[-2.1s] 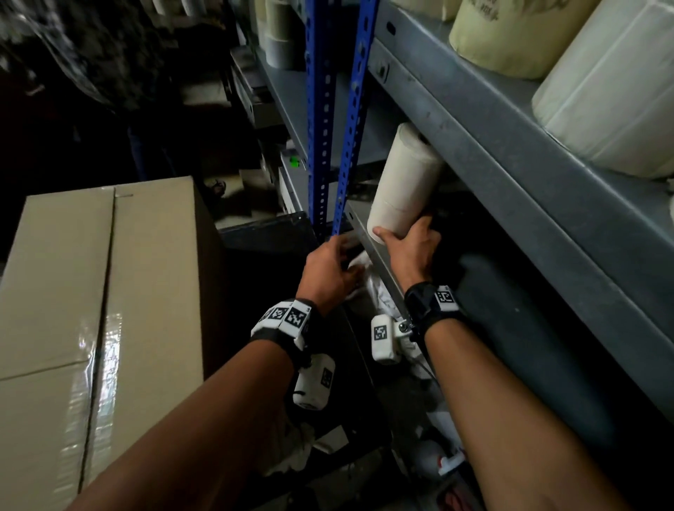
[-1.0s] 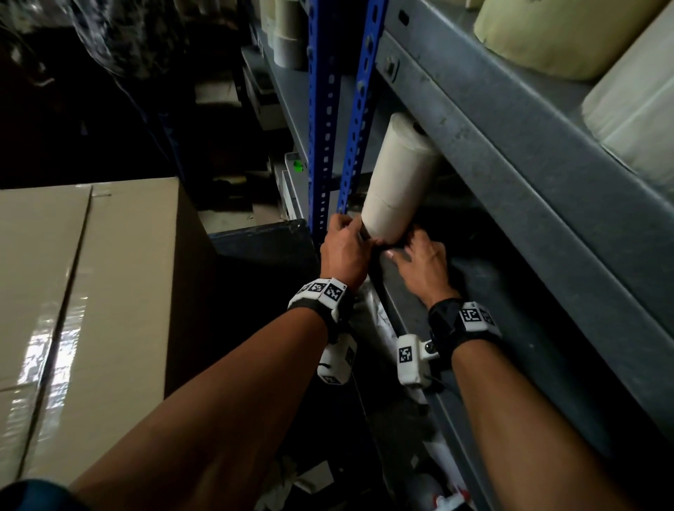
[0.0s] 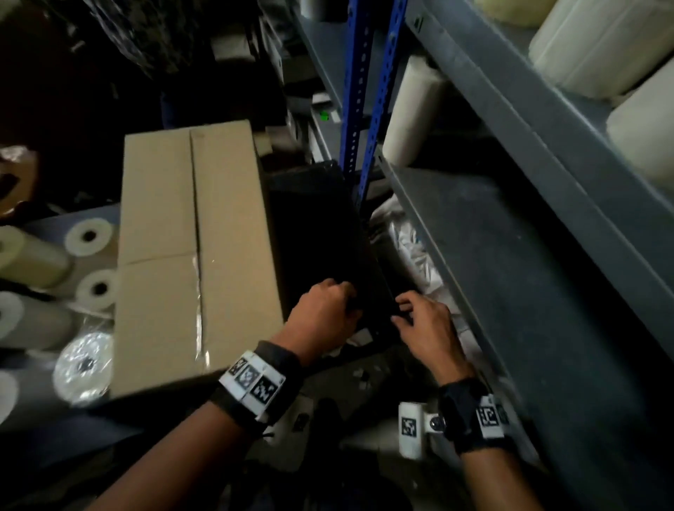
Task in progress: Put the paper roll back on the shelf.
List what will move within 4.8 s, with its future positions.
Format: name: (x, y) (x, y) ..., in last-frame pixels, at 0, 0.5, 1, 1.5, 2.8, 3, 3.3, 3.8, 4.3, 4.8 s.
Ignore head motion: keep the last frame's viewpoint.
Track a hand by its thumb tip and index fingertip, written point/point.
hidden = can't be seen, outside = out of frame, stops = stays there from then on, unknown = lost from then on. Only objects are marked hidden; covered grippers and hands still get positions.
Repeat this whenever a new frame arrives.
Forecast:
white paper roll: (16, 398) (16, 398) (24, 390) (16, 405) outside outside (327, 463) (365, 295) (362, 251) (408, 179)
white roll with yellow end: hidden (62, 399) (62, 399) (62, 399) outside outside outside (434, 271) (437, 182) (446, 174)
left hand: (359, 309)/(352, 295) (152, 418)/(166, 386) outside outside outside outside outside/(322, 481) (364, 325)/(373, 262) (361, 267)/(368, 213) (414, 194)/(405, 126)
right hand: (395, 321)/(397, 304) (232, 425)/(239, 405) outside/(43, 476) (38, 470)/(52, 417) outside outside outside (411, 285)/(459, 252) (421, 182)/(463, 157) (428, 206)/(469, 172)

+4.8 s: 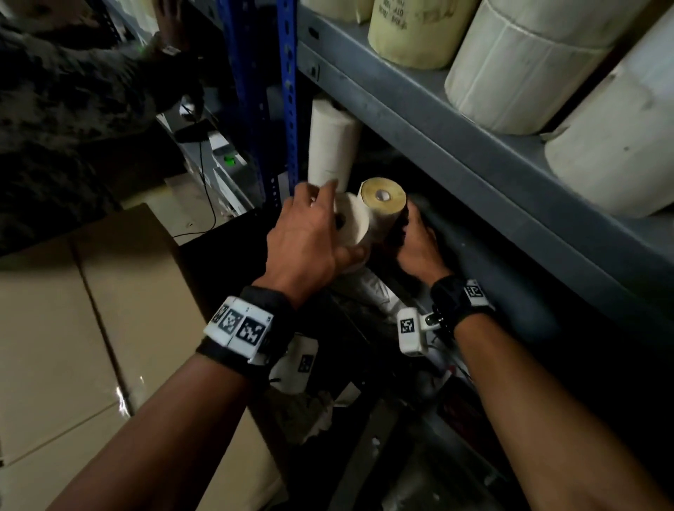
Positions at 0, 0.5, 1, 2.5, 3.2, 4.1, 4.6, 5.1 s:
white paper roll: (349, 227) (394, 173) (387, 172) (381, 164) (377, 163) (370, 169) stops
white roll with yellow end: (381, 206) (376, 215) (371, 223) (364, 212) (362, 213) stops
left hand: (366, 252)/(334, 182) (402, 196)/(360, 139) (374, 200)/(361, 177) (339, 236)/(346, 201) (363, 205)/(351, 181) outside/(321, 464) outside outside
right hand: (375, 245)/(403, 200) (382, 240)/(397, 217) (372, 211)/(398, 204) (371, 244)/(381, 218) (375, 202)/(382, 201) (373, 480)/(364, 452) outside outside

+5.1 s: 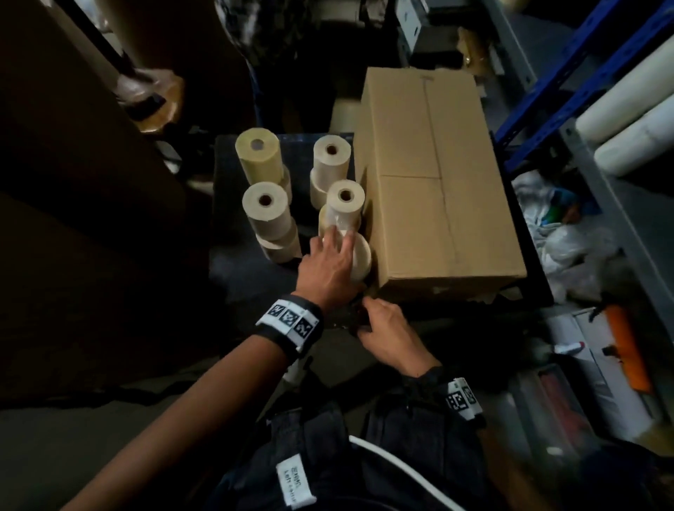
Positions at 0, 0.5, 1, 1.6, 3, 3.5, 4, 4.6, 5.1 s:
plastic-wrapped white roll: (350, 257) (293, 285) (272, 302) (355, 382) outside outside outside outside outside
beige paper roll: hidden (338, 274) (330, 281) (415, 416) outside outside outside outside outside
left hand: (364, 290)/(349, 231) (314, 309)/(293, 264) (289, 327)/(268, 284) (359, 417)/(351, 351) outside (669, 219)/(670, 159) outside outside outside
right hand: (360, 330)/(361, 314) (333, 312)/(350, 276) (329, 303)/(340, 263) (399, 432)/(426, 387) outside outside outside outside outside

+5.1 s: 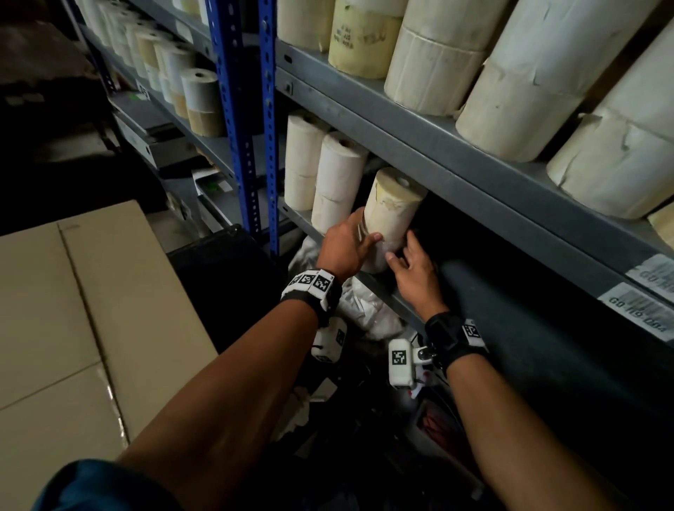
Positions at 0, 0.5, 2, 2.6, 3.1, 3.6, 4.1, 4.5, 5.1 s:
plastic-wrapped white roll: (380, 253) (380, 250) (367, 238) stops
left hand: (378, 232)/(368, 210) (373, 233)/(365, 207) (265, 365)/(254, 339) outside outside outside outside outside outside
right hand: (387, 255)/(405, 232) (378, 268)/(393, 249) (292, 364)/(292, 338) outside outside outside outside outside outside

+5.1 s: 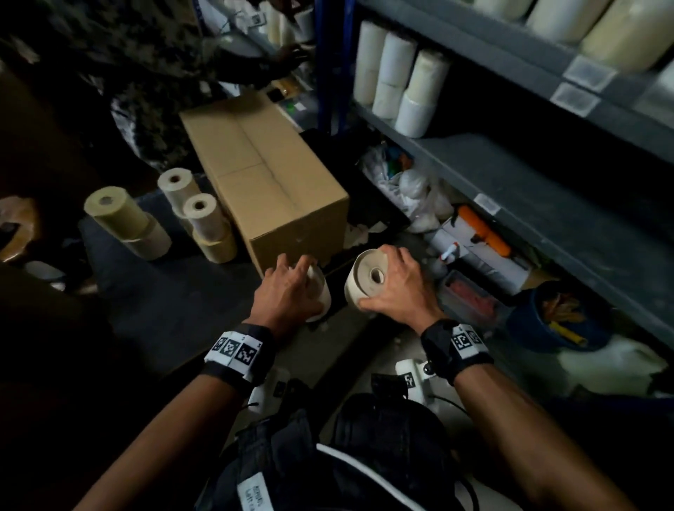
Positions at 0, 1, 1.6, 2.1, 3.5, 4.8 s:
white paper roll: (314, 290) (412, 119) (426, 110) (461, 91) (467, 104) (459, 103)
off-white paper roll: (368, 279) (454, 129) (449, 140) (451, 150) (448, 146) (439, 145)
left hand: (323, 307)/(312, 263) (416, 143)/(416, 110) (429, 135)/(428, 99) (481, 101)/(452, 64) (451, 140)/(438, 115) (357, 200)/(345, 194)
right hand: (361, 305)/(381, 256) (442, 129)/(470, 107) (443, 138)/(478, 111) (447, 147)/(476, 120) (447, 152)/(473, 137) (373, 201)/(371, 188)

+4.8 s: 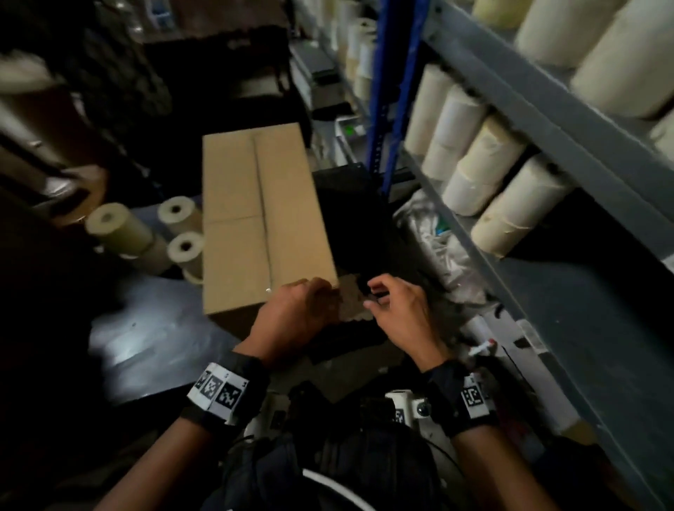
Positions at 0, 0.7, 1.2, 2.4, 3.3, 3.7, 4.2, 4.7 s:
slim white paper roll: (187, 253) (185, 251) (159, 265) (125, 394) (373, 454) (477, 349) (477, 303) (502, 280)
yellowish paper roll: (194, 276) (194, 276) (194, 276) (175, 415) outside (549, 384) (545, 285) (551, 277)
left hand: (334, 309)/(331, 289) (189, 271)/(175, 240) (171, 280)/(165, 255) (128, 410)/(130, 379) (365, 490)/(393, 428) (477, 375)/(496, 331) (481, 326)/(494, 280) (512, 304)/(516, 244)
right hand: (365, 305)/(368, 287) (184, 284)/(187, 266) (179, 309)/(189, 284) (155, 445)/(188, 388) outside (516, 392)/(594, 362) (529, 286)/(580, 265) (540, 294)/(614, 264)

